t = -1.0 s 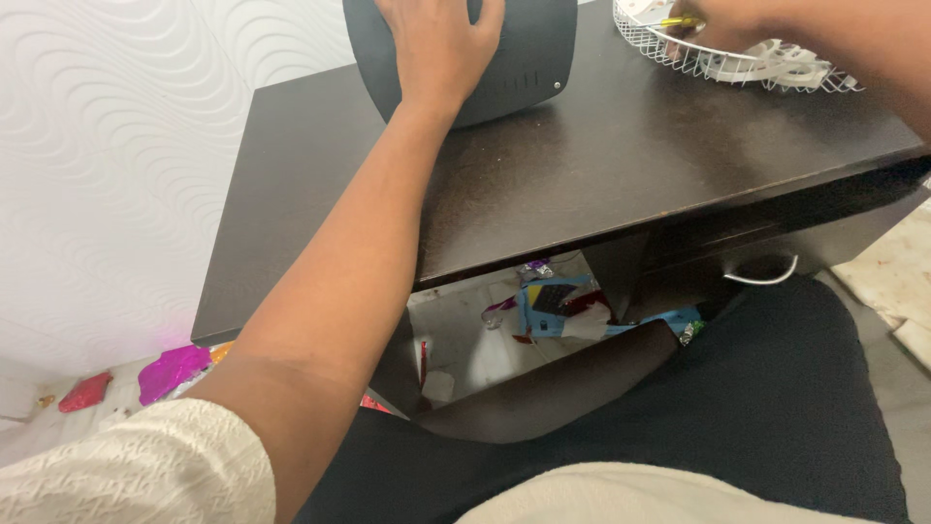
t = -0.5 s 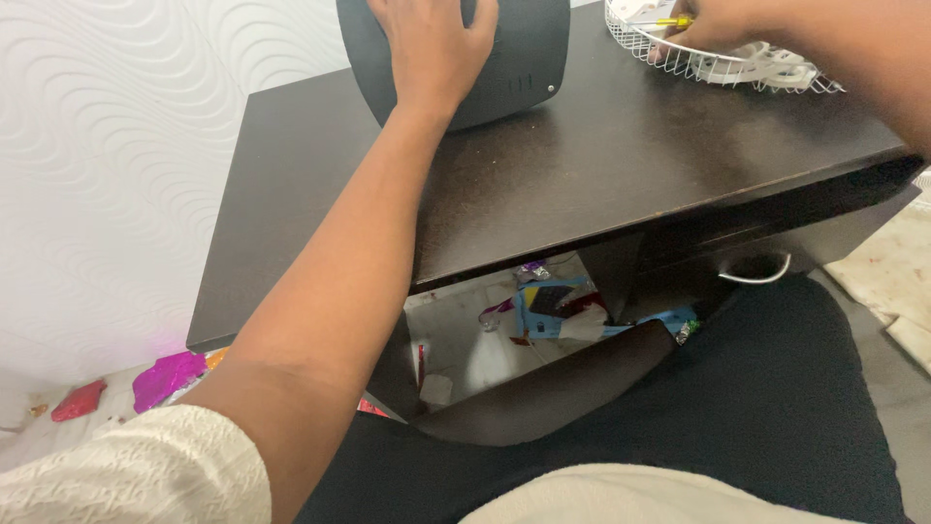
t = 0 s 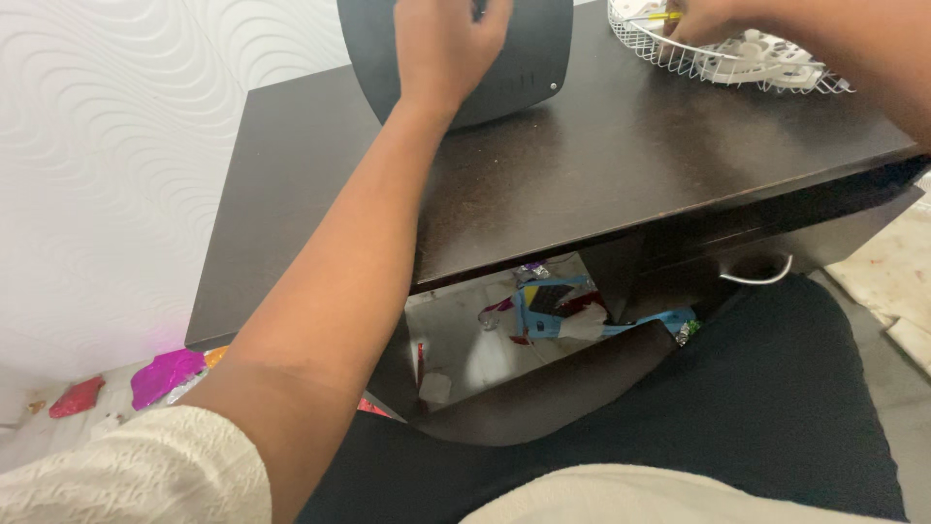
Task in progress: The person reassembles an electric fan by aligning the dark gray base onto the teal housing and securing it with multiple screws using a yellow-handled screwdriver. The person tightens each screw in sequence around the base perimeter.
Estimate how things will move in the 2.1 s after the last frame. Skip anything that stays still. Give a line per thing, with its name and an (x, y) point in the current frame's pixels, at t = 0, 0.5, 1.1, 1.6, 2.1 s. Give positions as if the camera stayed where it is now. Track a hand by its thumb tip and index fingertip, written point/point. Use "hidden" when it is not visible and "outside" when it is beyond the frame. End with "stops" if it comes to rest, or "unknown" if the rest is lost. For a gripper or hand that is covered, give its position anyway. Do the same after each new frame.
dark gray fan base: (457, 47) (456, 48) (466, 61) (433, 53) (444, 68)
yellow-handled screwdriver: (668, 16) (666, 12) (613, 27) (568, 39) (575, 47)
left hand: outside/(486, 1) (516, 0)/(498, 10) (386, 59)/(361, 40) outside (408, 40)/(401, 25)
right hand: (641, 29)/(660, 27) (616, 20)/(634, 29) (581, 12)/(598, 36) (547, 75)/(538, 46) (539, 64)/(544, 53)

